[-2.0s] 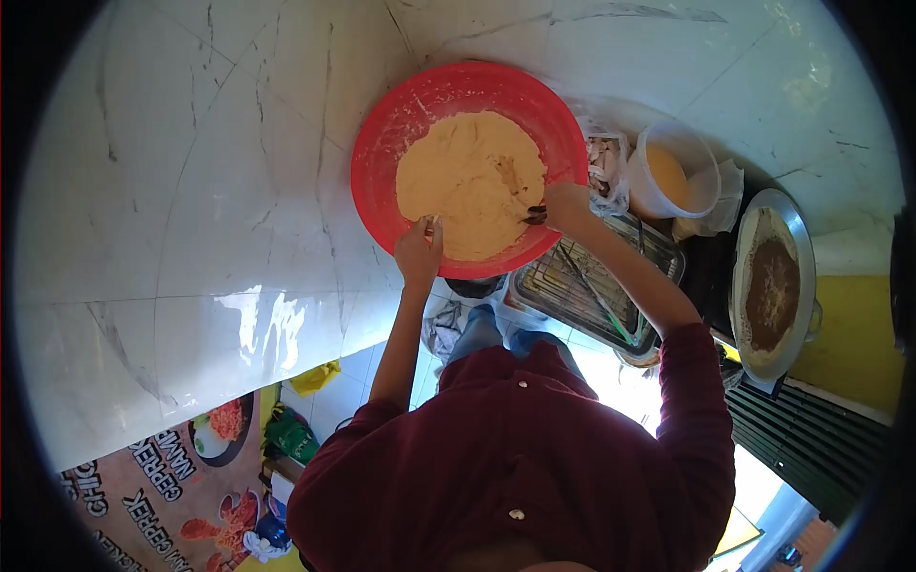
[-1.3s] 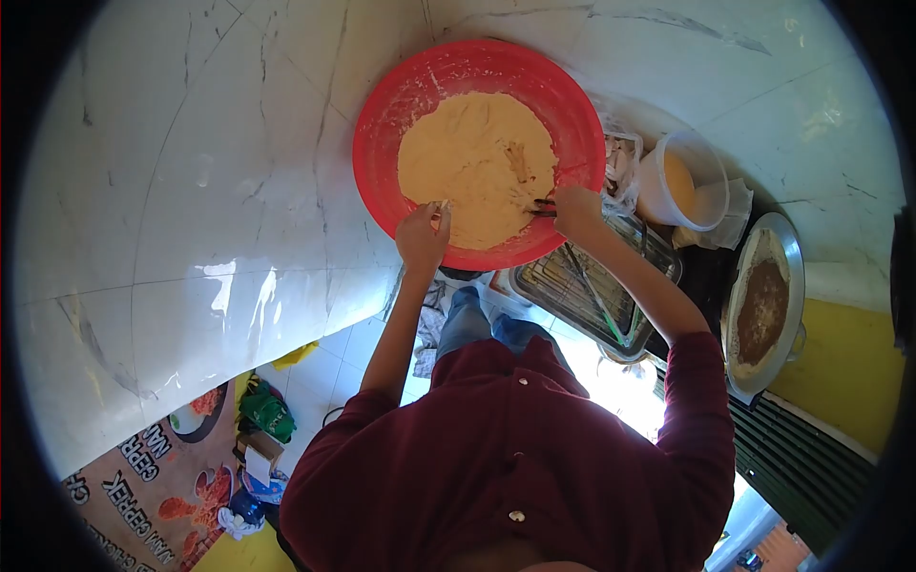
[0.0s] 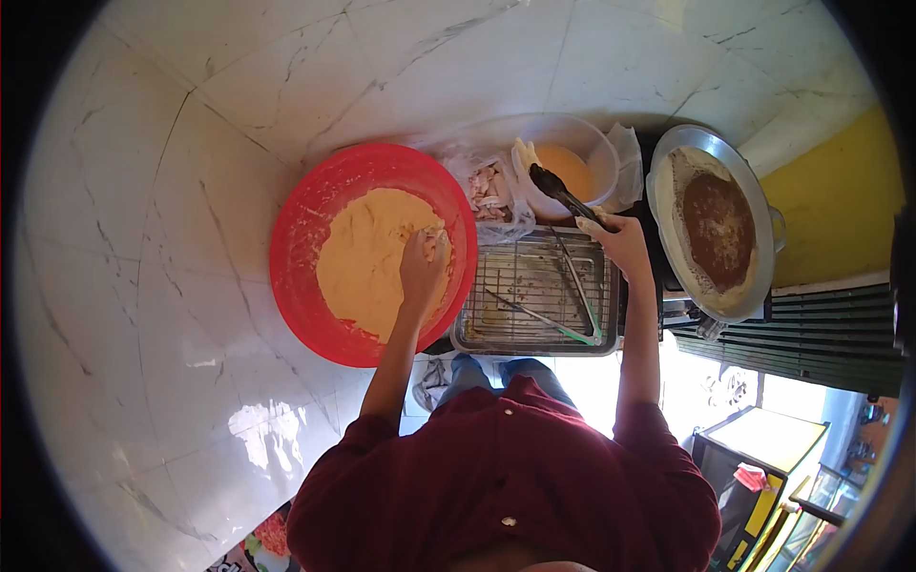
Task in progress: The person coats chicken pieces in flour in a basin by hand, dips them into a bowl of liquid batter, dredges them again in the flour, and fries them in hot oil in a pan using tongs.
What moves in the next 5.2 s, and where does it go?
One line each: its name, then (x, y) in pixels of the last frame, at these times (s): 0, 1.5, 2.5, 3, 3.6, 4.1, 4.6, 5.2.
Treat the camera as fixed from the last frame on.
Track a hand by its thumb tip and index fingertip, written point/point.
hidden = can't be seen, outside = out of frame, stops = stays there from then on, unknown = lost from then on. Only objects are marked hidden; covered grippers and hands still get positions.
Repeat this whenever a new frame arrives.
black-tipped tongs: (570, 200) (571, 172) (571, 179) (544, 177) (558, 170) (567, 181) (578, 189) (579, 193)
flour-coated raw chicken strip: (525, 154) hidden hidden hidden hidden (540, 151) (562, 146) (566, 152)
left hand: (443, 237)/(437, 231) (495, 203)/(489, 191) stops
right hand: (581, 226)/(590, 226) (574, 180)/(587, 171) (578, 195)/(593, 190) (555, 179)/(569, 178) (563, 180)/(580, 175) (572, 195)/(590, 197) (584, 211)/(588, 215) (587, 221)/(586, 221)

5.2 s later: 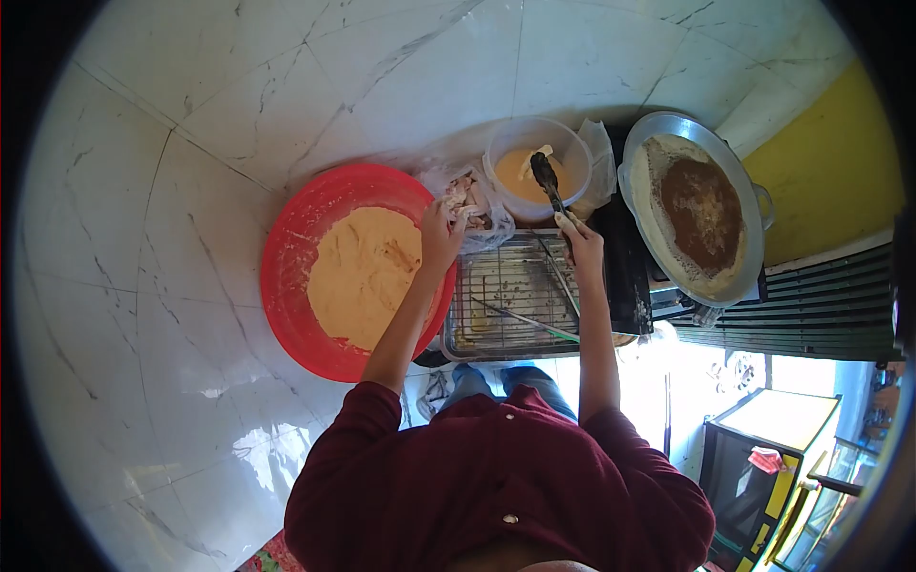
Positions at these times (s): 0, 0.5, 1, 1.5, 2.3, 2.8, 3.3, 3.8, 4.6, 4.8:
black-tipped tongs: (552, 193) (453, 249) (395, 281) (489, 205) (551, 192) stops
green-handled metal tongs: (551, 310) (551, 310) (551, 310) (551, 310) (551, 310) (548, 305) (552, 297) (604, 371) (797, 295) (783, 257)
flour-coated raw chicken strip: (538, 154) (413, 220) (383, 287) stops
left hand: (462, 214)/(456, 203) (370, 319)/(365, 313) (351, 342)/(344, 339) (373, 322)/(365, 316) (480, 260)/(475, 245) (483, 296)/(480, 282) (478, 294)/(477, 282) (491, 299)/(490, 286) (654, 328)/(637, 309) (652, 320)/(635, 303)
right hand: (560, 220)/(560, 220) (471, 270)/(472, 272) (396, 302)/(407, 283) (490, 242)/(506, 234) (547, 264)/(554, 260) (547, 331)/(576, 290) (559, 330)/(577, 317) (608, 389)/(592, 392) (794, 325)/(801, 297) (788, 280)/(796, 262)

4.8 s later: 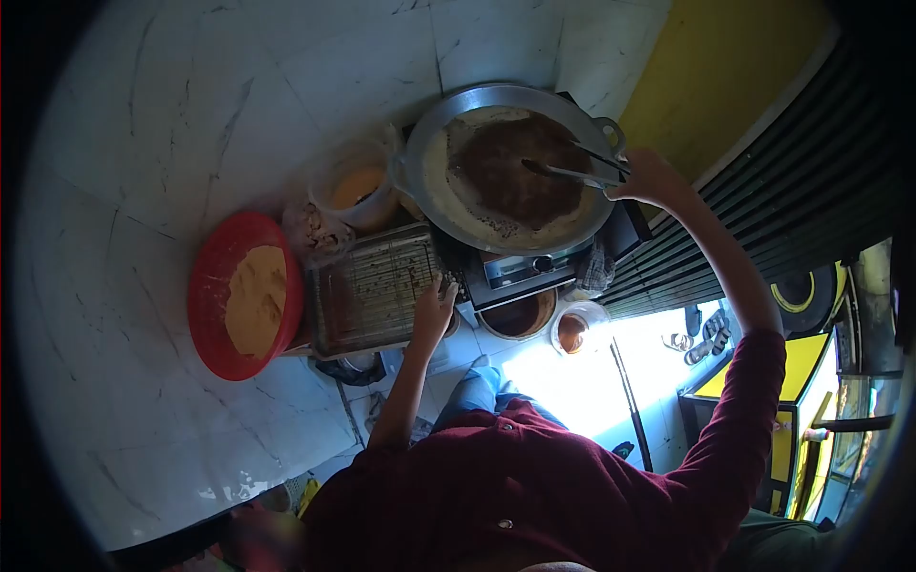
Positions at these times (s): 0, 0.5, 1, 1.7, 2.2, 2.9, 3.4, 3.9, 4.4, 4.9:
green-handled metal tongs: (588, 167) (582, 152) (592, 149) (585, 151) (613, 166) (620, 167) (644, 169) (633, 169) (624, 173) (642, 202)
golden fried chicken piece: hidden hidden (530, 153) (535, 148) (557, 158) (567, 160) (574, 160) (574, 160) (574, 160) (572, 177)
right hand: (614, 193)/(625, 169) (605, 168)/(603, 147) (619, 161)/(618, 145) (601, 166)/(602, 150) (637, 184)/(638, 167) (643, 183)/(643, 164) (651, 176)/(653, 175) (655, 185)/(655, 168) (645, 186)/(649, 172) (659, 202)/(656, 214)

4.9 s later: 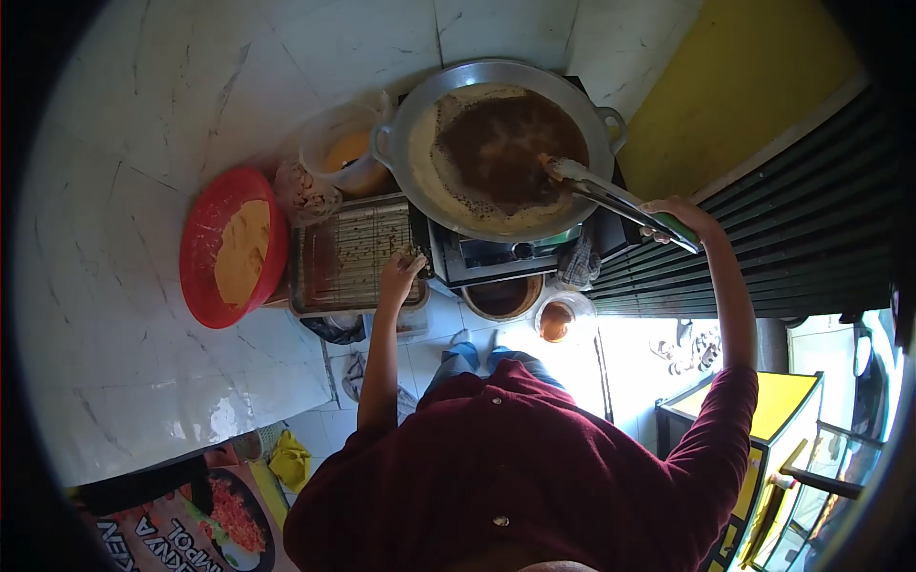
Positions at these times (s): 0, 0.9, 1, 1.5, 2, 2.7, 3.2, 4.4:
green-handled metal tongs: (624, 204) (636, 168) (614, 145) (584, 122) (586, 132) (611, 130) (565, 155) (505, 144)
right hand: (647, 207)/(643, 219) (642, 183)/(662, 186) (638, 174)/(653, 157) (612, 135)/(598, 105) (617, 147)/(623, 133) (639, 145)/(647, 140) (591, 173)/(596, 146) (535, 157)/(547, 143)

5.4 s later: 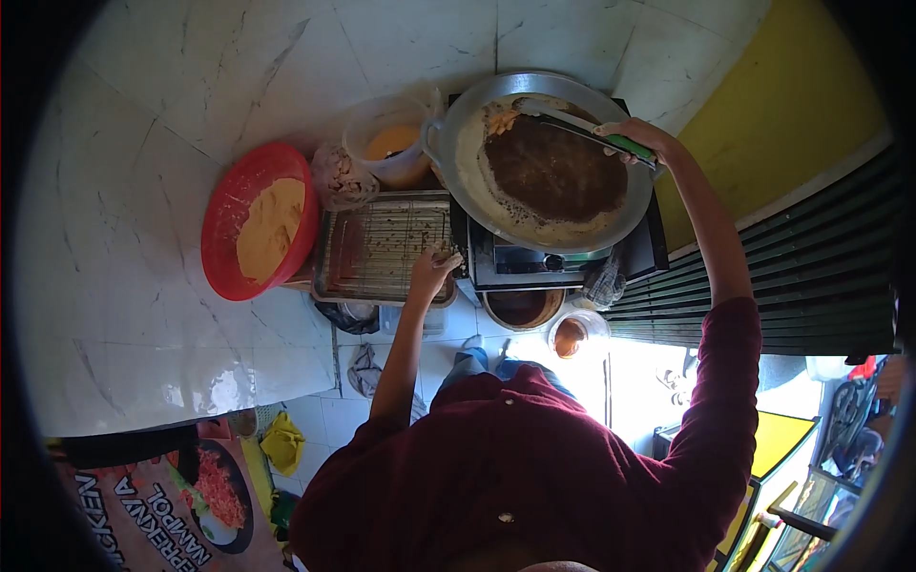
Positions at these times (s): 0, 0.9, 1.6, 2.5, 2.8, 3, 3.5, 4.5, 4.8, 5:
green-handled metal tongs: (587, 132) (598, 178) (578, 162) (548, 138) (536, 126) (570, 126) (642, 162) (637, 199) (649, 215) (651, 216)
golden fried chicken piece: (502, 122) hidden hidden (486, 142) (482, 131) hidden hidden hidden hidden hidden
right hand: (602, 129)/(600, 140) (637, 192)/(629, 159) (604, 179)/(604, 160) (559, 138)/(568, 146) (541, 126)/(557, 133) (588, 137)/(607, 134) (673, 181)/(665, 154) (668, 224)/(671, 204) (673, 234)/(673, 217) (673, 235)/(676, 222)

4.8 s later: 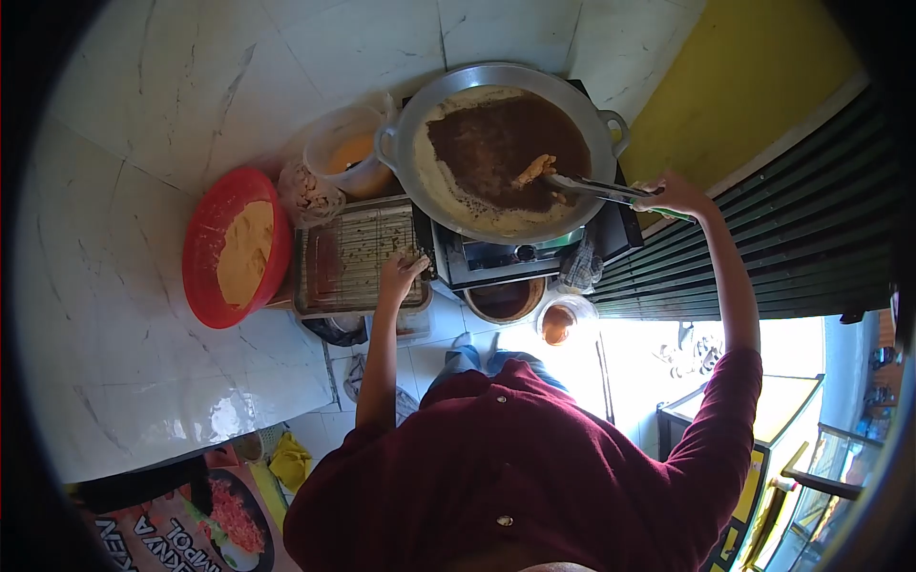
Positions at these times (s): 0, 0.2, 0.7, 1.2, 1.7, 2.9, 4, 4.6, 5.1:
green-handled metal tongs: (613, 193) (615, 194) (612, 187) (616, 188) (635, 197) (635, 197) (361, 263) (327, 258) (327, 258)
golden fried chicken piece: (537, 170) (539, 172) (548, 174) (561, 184) (554, 159) hidden hidden hidden hidden
left hand: (423, 261)/(413, 248) (423, 259)/(415, 248) (424, 260)/(414, 246) (424, 259)/(415, 248) (423, 260)/(415, 248) (424, 261)/(414, 251) (298, 315)/(299, 314) (239, 297)/(240, 300) (237, 259)/(236, 252)
right hand: (639, 210)/(639, 193) (640, 211)/(642, 197) (645, 204)/(643, 175) (650, 212)/(649, 185) (661, 212)/(661, 218) (662, 231)/(667, 218) (365, 288)/(379, 271) (284, 257)/(288, 251) (267, 231)/(270, 229)

